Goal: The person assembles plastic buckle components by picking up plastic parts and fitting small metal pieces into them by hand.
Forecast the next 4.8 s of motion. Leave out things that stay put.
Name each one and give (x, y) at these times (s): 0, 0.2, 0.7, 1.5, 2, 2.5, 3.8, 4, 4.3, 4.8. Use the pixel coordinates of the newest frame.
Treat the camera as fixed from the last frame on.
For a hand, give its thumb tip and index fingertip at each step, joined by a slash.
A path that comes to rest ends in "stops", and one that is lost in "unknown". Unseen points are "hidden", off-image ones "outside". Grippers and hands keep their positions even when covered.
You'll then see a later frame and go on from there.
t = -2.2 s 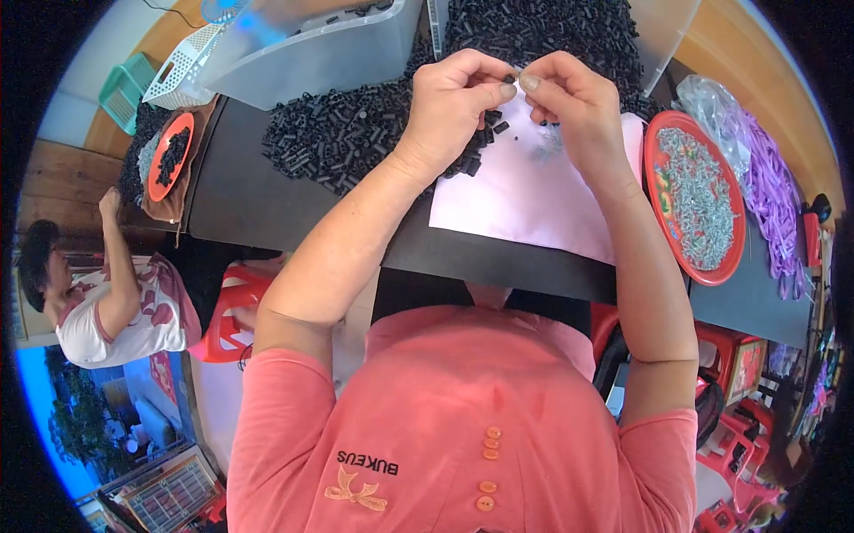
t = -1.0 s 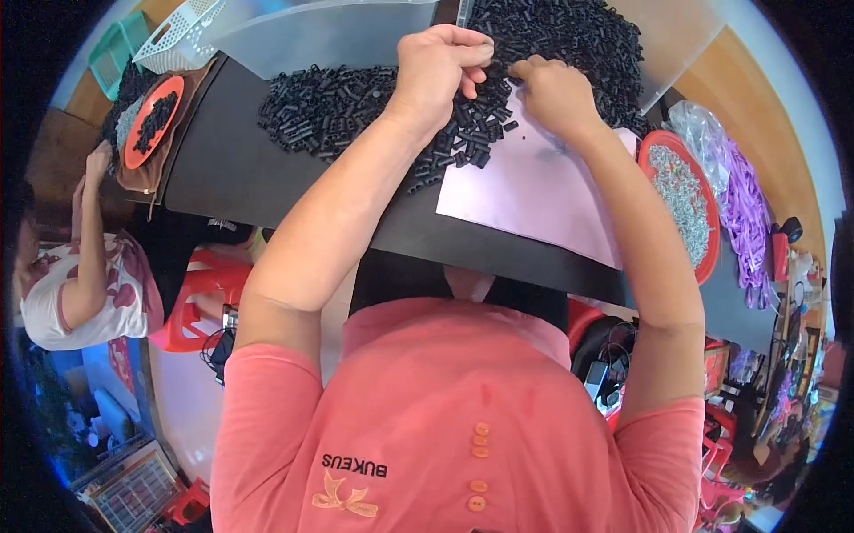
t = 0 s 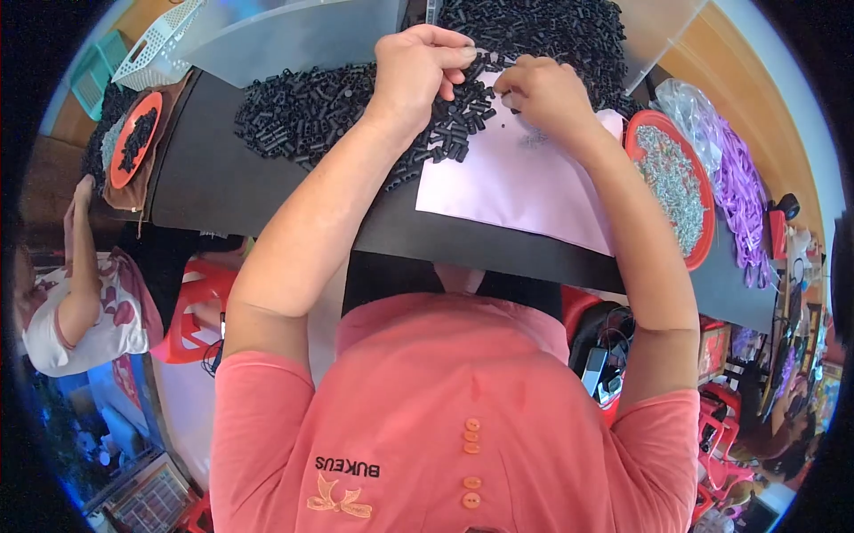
small black plastic buckle insert: (472, 48) (479, 51) (490, 66) (499, 72) (503, 70) (499, 70) (502, 77) (508, 76) (510, 76) hidden
small black plastic buckle housing: hidden (509, 91) (502, 68) (503, 70) (507, 69) (502, 65) (505, 77) (511, 76) (513, 77) hidden
left hand: (469, 50)/(468, 47) (478, 56)/(476, 51) (491, 66)/(489, 62) (502, 81)/(498, 76) (504, 77)/(502, 72) (502, 78)/(501, 74) (498, 75)/(500, 78) (504, 78)/(505, 85) (502, 70)/(504, 77) outside
right hand: (514, 96)/(509, 86) (513, 96)/(508, 86) (511, 77)/(507, 70) (512, 67)/(509, 59) (516, 65)/(514, 65) (511, 63)/(511, 67) (499, 88)/(514, 81) (503, 88)/(518, 86) (492, 84)/(508, 77) (591, 21)/(591, 23)

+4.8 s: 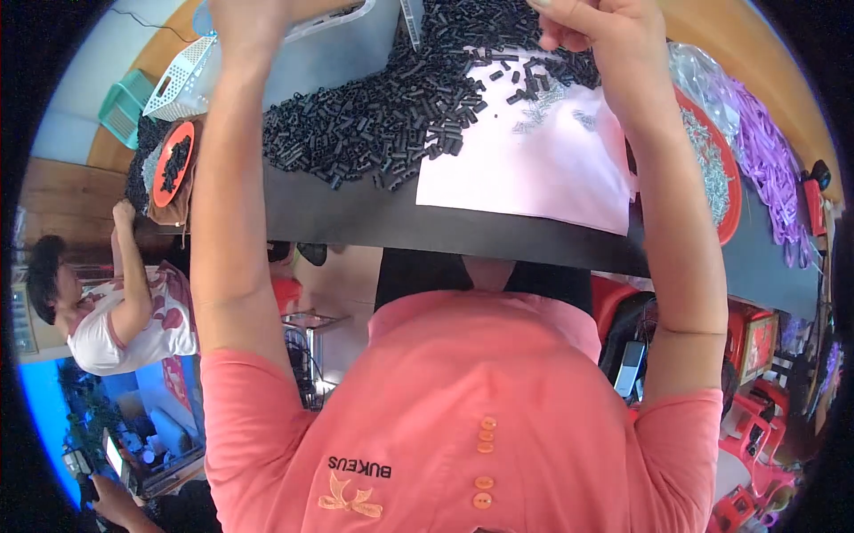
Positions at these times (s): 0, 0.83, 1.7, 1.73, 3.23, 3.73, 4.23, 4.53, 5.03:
small black plastic buckle insert: hidden (541, 72) (542, 65) (545, 64) (513, 77) (513, 81) (481, 58) stops
left hand: outside (514, 103)/(514, 97) (517, 89)/(512, 79) (514, 89)/(509, 80) (505, 77)/(504, 72) (516, 96)/(509, 85) (480, 62)/(479, 58) (469, 56)/(470, 57) (476, 64)/(472, 64)
right hand: outside (547, 77)/(545, 77) (540, 67)/(542, 84) (545, 63)/(547, 78) (525, 74)/(521, 84) (524, 75)/(529, 89) (554, 46)/(559, 61) (529, 61)/(526, 60) (521, 68)/(520, 62)

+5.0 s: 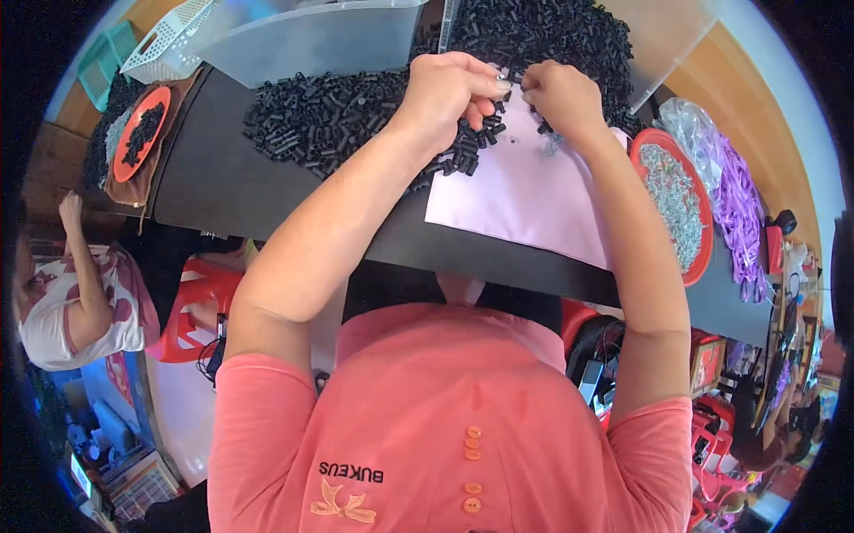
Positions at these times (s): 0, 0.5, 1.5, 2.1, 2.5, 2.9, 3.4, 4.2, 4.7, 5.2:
small black plastic buckle insert: (503, 77) (502, 80) (500, 85) (508, 85) (506, 82) (475, 46) (467, 44) (494, 66) (506, 74) (506, 78)
small black plastic buckle housing: hidden hidden hidden hidden hidden hidden hidden (504, 93) (510, 71) (509, 73)
right hand: (532, 93)/(531, 87) (529, 95)/(528, 89) (510, 79)/(518, 87) (517, 75)/(510, 76) (515, 76)/(506, 80) (522, 77)/(514, 66) (525, 98)/(515, 90) (507, 105)/(504, 97) (518, 74)/(510, 67) (516, 74)/(510, 73)

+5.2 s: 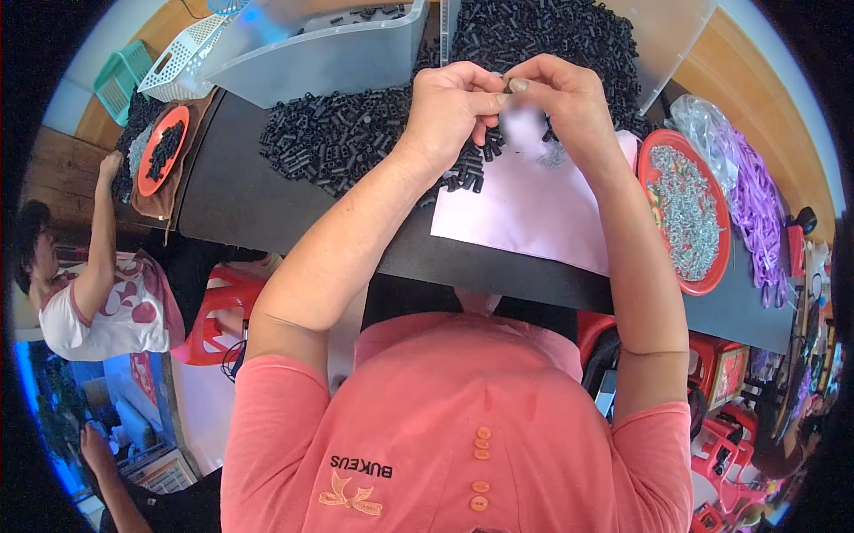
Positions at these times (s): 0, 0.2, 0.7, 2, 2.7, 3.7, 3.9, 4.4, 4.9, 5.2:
small black plastic buckle insert: hidden hidden hidden hidden hidden (543, 95) (564, 85) (577, 87) (577, 85) (551, 115)
left hand: (508, 93)/(504, 92) (507, 92)/(505, 94) (503, 88)/(502, 91) (504, 93)/(503, 96) outside (534, 103)/(528, 111) (552, 80)/(557, 94) (551, 94)/(554, 97) (543, 133)/(538, 124) (555, 126)/(547, 123)
right hand: (516, 83)/(510, 82) (516, 84)/(518, 83) (517, 83)/(511, 79) (504, 98)/(517, 88) (584, 29)/(585, 16) (563, 102)/(555, 89) (573, 91)/(563, 75) (584, 94)/(588, 88) (583, 91)/(580, 85) (557, 111)/(553, 109)

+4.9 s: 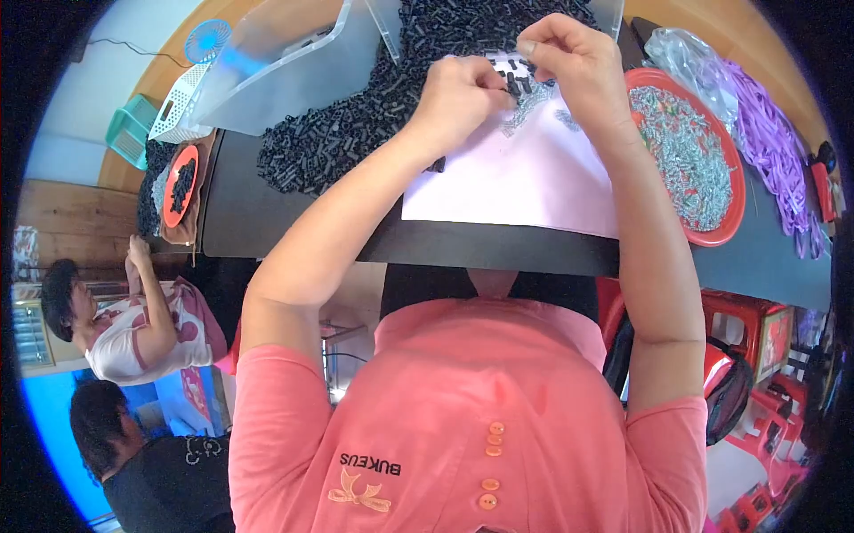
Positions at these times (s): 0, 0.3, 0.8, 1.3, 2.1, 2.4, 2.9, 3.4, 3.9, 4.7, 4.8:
small black plastic buckle insert: (519, 44) (497, 80) (486, 82) (489, 84) (407, 38) (403, 40) (419, 45) (448, 60) (466, 72) stops
left hand: (504, 101)/(498, 94) (502, 90)/(495, 89) (490, 88)/(481, 84) (492, 97)/(487, 87) (404, 43)/(409, 40) (401, 44)/(404, 43) (417, 52)/(419, 49) (446, 62)/(446, 60) (467, 75)/(467, 75) stops
right hand: (525, 48)/(523, 43) (502, 75)/(501, 74) (500, 78)/(499, 80) (501, 80)/(507, 83) (532, 52)/(533, 40) (506, 68)/(500, 62) (499, 75)/(482, 69) (495, 74)/(488, 67) (475, 66)/(469, 59) stops

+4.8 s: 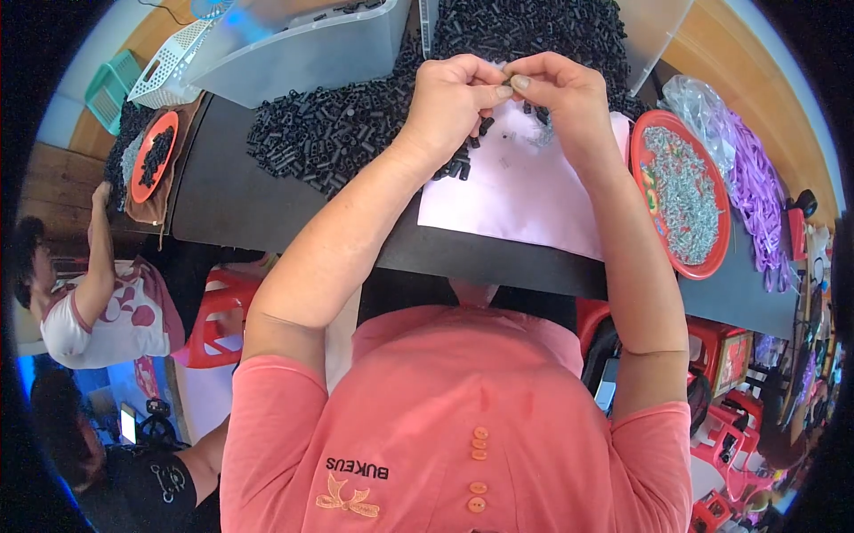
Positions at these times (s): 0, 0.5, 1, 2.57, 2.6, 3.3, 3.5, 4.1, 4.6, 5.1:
small black plastic buckle insert: (507, 81) (503, 85) (510, 80) (512, 81) (510, 84) (494, 66) (485, 58) (487, 62) (487, 60) (493, 69)
left hand: (508, 90)/(506, 87) (498, 86)/(499, 88) (508, 88)/(508, 93) (505, 76)/(505, 84) (503, 74)/(507, 84) (480, 63)/(487, 68) (476, 56)/(480, 60) (478, 65)/(484, 60) (475, 65)/(484, 60) (482, 68)/(493, 64)
right hand: (515, 79)/(509, 71) (510, 88)/(504, 78) (497, 92)/(516, 79) (513, 93)/(509, 75) (507, 96)/(502, 76) (522, 120)/(517, 115) (521, 122)/(514, 116) (521, 120)/(512, 115) (533, 116)/(524, 116) (524, 119)/(518, 111)

